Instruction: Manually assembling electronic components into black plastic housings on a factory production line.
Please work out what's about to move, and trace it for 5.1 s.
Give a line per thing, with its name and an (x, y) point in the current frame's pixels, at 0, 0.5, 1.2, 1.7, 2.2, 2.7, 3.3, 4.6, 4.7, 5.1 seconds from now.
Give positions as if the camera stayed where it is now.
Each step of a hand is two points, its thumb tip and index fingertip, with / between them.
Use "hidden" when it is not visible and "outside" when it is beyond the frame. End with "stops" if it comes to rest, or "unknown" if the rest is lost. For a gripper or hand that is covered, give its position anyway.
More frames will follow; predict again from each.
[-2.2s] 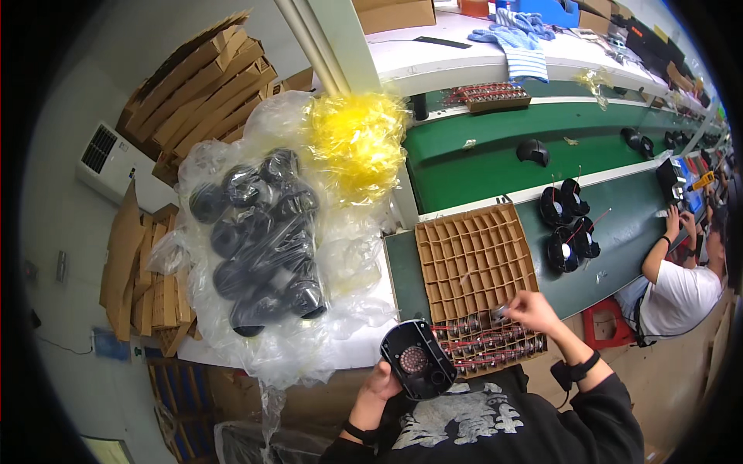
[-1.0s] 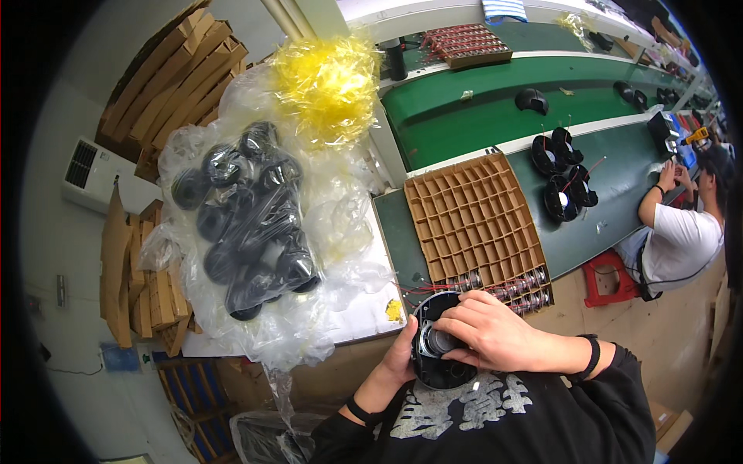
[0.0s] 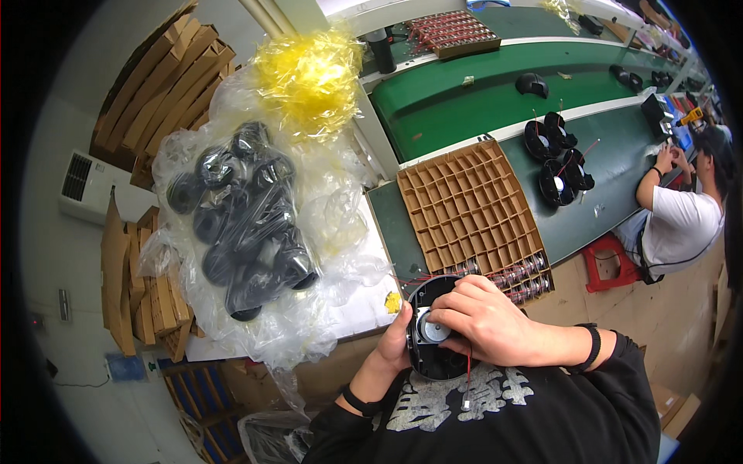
black housing half with grille: (439, 328) (443, 330) (508, 318) (616, 176) (593, 165) (600, 165) stops
silver speaker driver with red wire: (433, 327) (440, 329) (506, 313) (581, 194) (591, 172) hidden hidden (603, 168) stops
black housing half with grille: (297, 266) (297, 266) (297, 266) (297, 266) (297, 266) (297, 266) (302, 281) (392, 284) (392, 284) (389, 278)
black domed housing cover: hidden hidden hidden hidden hidden hidden (305, 291) (388, 314) (389, 314) (386, 305)
left hand: (398, 298)/(444, 294) (400, 301)/(445, 297) (452, 284)/(494, 289) (444, 264)/(472, 267) (336, 320)/(346, 313) (310, 307)/(304, 303) (313, 281)/(297, 279) (368, 307)/(348, 281) (371, 305)/(348, 281) (386, 305)/(353, 284)
right hand: (450, 344)/(436, 320) (453, 345)/(438, 322) (500, 285)/(492, 273) (600, 200)/(598, 203) (596, 185)/(592, 189) (602, 190)/(599, 192) (546, 227)/(544, 226) (429, 309)/(429, 294) (428, 310)/(429, 298) (421, 320)/(433, 289)

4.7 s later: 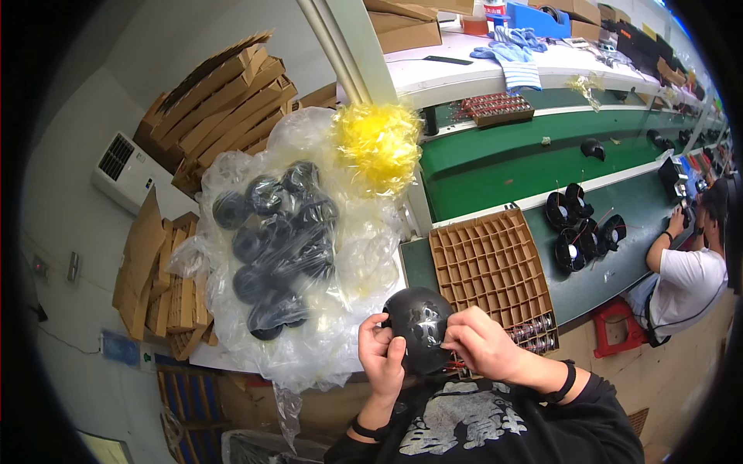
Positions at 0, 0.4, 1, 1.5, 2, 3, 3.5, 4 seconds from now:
black housing half with grille: (421, 319) (419, 314) (396, 299) (363, 291) (333, 297) (478, 318) (514, 275) (512, 285)
black domed housing cover: (413, 345) (406, 342) (377, 327) (333, 322) (307, 328) (425, 379) (429, 357) (380, 346)
strip of clear yellowish tape: (428, 324) (428, 314) (411, 301) (390, 303) (411, 176) hidden hidden hidden
left hand: (400, 335)/(382, 314) (412, 337)/(386, 317) (405, 303)/(382, 289) (388, 308)/(358, 294) (323, 313)/(307, 298) (394, 339)/(425, 333) (385, 323)/(394, 345) (355, 328)/(368, 339)
right hand: (446, 345)/(449, 334) (439, 352)/(453, 328) (423, 327)/(431, 322) (404, 325)/(414, 322) (420, 195)/(435, 191) (485, 328)/(468, 283) (507, 289)/(515, 253) (443, 337)/(447, 332)

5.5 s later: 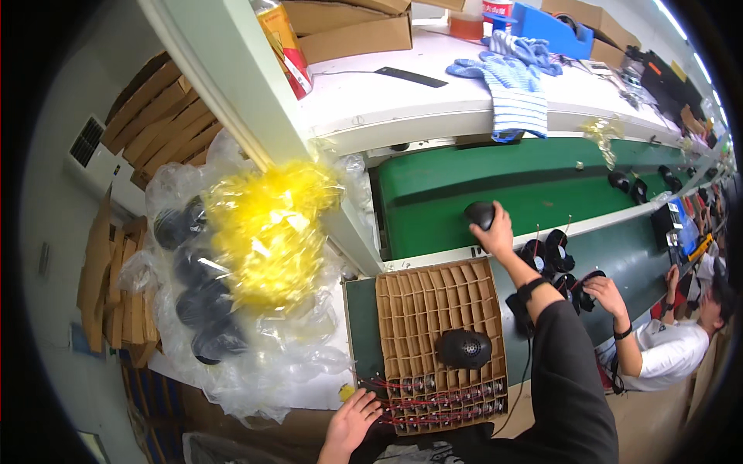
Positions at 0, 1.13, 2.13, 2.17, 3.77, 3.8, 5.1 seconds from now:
black housing half with grille: (463, 349) (426, 404) (328, 423) (330, 423) (362, 432) stops
black domed housing cover: (481, 216) (570, 209) stops
silver speaker driver with red wire: hidden hidden (436, 377) (437, 376) (342, 451) stops
left hand: (351, 399)/(364, 392) (384, 421)/(386, 387) (292, 418)/(339, 402) (294, 418)/(340, 403) (316, 420)/(366, 405) stops
right hand: (475, 228)/(499, 203) (446, 389)/(420, 392) (440, 377)/(442, 373) (439, 376)/(442, 373) outside/(341, 445) outside/(341, 445) outside/(341, 445)

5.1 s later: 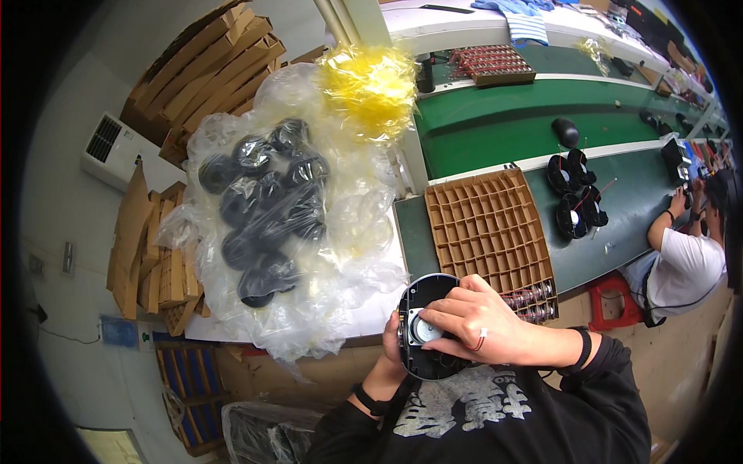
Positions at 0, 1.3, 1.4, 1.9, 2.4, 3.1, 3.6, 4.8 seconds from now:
black housing half with grille: (434, 327) (608, 224) (614, 206) stops
silver speaker driver with red wire: (425, 328) (608, 221) (617, 208) stops
black housing half with grille: (279, 273) (279, 273) (279, 273) (279, 273) (279, 273) (285, 292) (355, 283) (438, 259)
black domed housing cover: hidden hidden hidden hidden hidden (290, 302) (363, 312) (435, 290)
strip of clear yellowish tape: hidden hidden hidden hidden hidden hidden (373, 308) (438, 275)
left hand: (387, 309)/(437, 294) (450, 285)/(478, 285) (426, 290)/(454, 286) (325, 336)/(331, 327) (302, 293)/(280, 290) (289, 288)/(272, 296) (338, 307)/(330, 296) (428, 266)/(413, 249)
right hand: (433, 347)/(427, 316) (622, 242)/(620, 242) (628, 236)/(626, 236) (617, 226)/(611, 228) (616, 245)/(612, 245) (564, 245)/(561, 245) (433, 319)/(426, 299) (450, 287)/(456, 286)

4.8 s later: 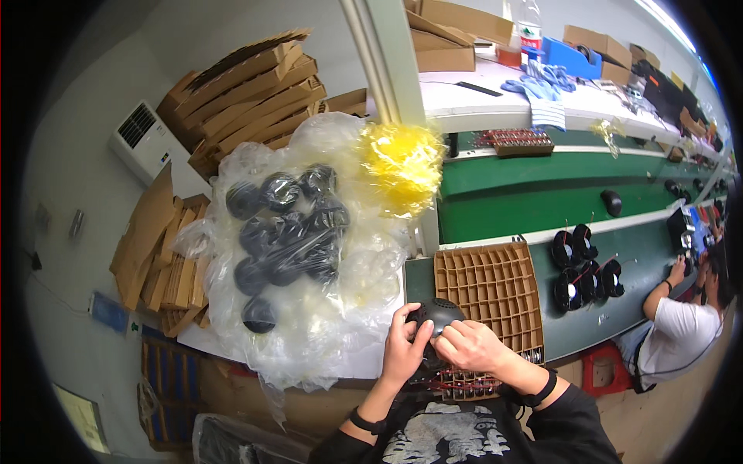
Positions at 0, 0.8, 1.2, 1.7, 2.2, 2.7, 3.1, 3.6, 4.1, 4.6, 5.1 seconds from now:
black housing half with grille: (437, 320) (373, 326) (414, 369) (541, 276) (507, 312) stops
black domed housing cover: (430, 347) (266, 365) (305, 393) (487, 373) (418, 373) (280, 360) (316, 366) (414, 313) (519, 206) (537, 207) (537, 207)
strip of clear yellowish tape: (434, 334) (377, 191) hidden hidden hidden hidden hidden hidden hidden hidden hidden
strip of clear yellowish tape: hidden hidden hidden (495, 358) (463, 350) (436, 244) (407, 176) hidden hidden hidden hidden
left hand: (427, 325)/(416, 308) (347, 354)/(332, 322) (364, 363)/(383, 333) (427, 338)/(447, 360) (382, 330)/(393, 347) (264, 350)/(278, 351) (314, 336)/(322, 346) (396, 326)/(415, 316) (399, 369)/(407, 362) (406, 360)/(416, 355) (408, 360)/(419, 355)
right hand: (443, 346)/(448, 346) (377, 208)/(390, 197) (425, 404)/(378, 354) (564, 273)/(533, 262) (482, 344)/(482, 297) (449, 231)/(461, 229) (412, 165)/(445, 111) (435, 353)/(424, 309) (512, 215)/(524, 196) (528, 308)/(532, 308) (466, 355)/(466, 352)

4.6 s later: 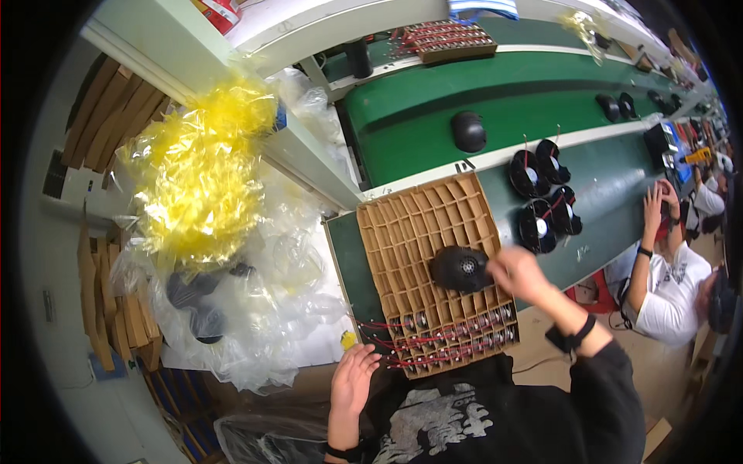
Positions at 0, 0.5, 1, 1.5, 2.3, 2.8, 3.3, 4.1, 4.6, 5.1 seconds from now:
silver speaker driver with red wire: hidden hidden (435, 331) (423, 333) hidden hidden (466, 187) (461, 99) stops
left hand: (348, 356)/(360, 345) (349, 358)/(361, 348) (385, 335)/(386, 328) (403, 327)/(400, 322) (408, 334)/(409, 323) (401, 341)/(399, 333) (379, 355)/(367, 335) (381, 379)/(370, 368) (394, 358)/(390, 346) (381, 369)/(377, 357)
right hand: (489, 265)/(494, 264) (425, 321)/(424, 316) (438, 317)/(441, 313) (425, 323)/(427, 319) (418, 318)/(421, 316) (420, 325)/(421, 320) (468, 179)/(473, 183) (461, 116)/(470, 116) (431, 317)/(429, 311) (418, 325)/(420, 318)

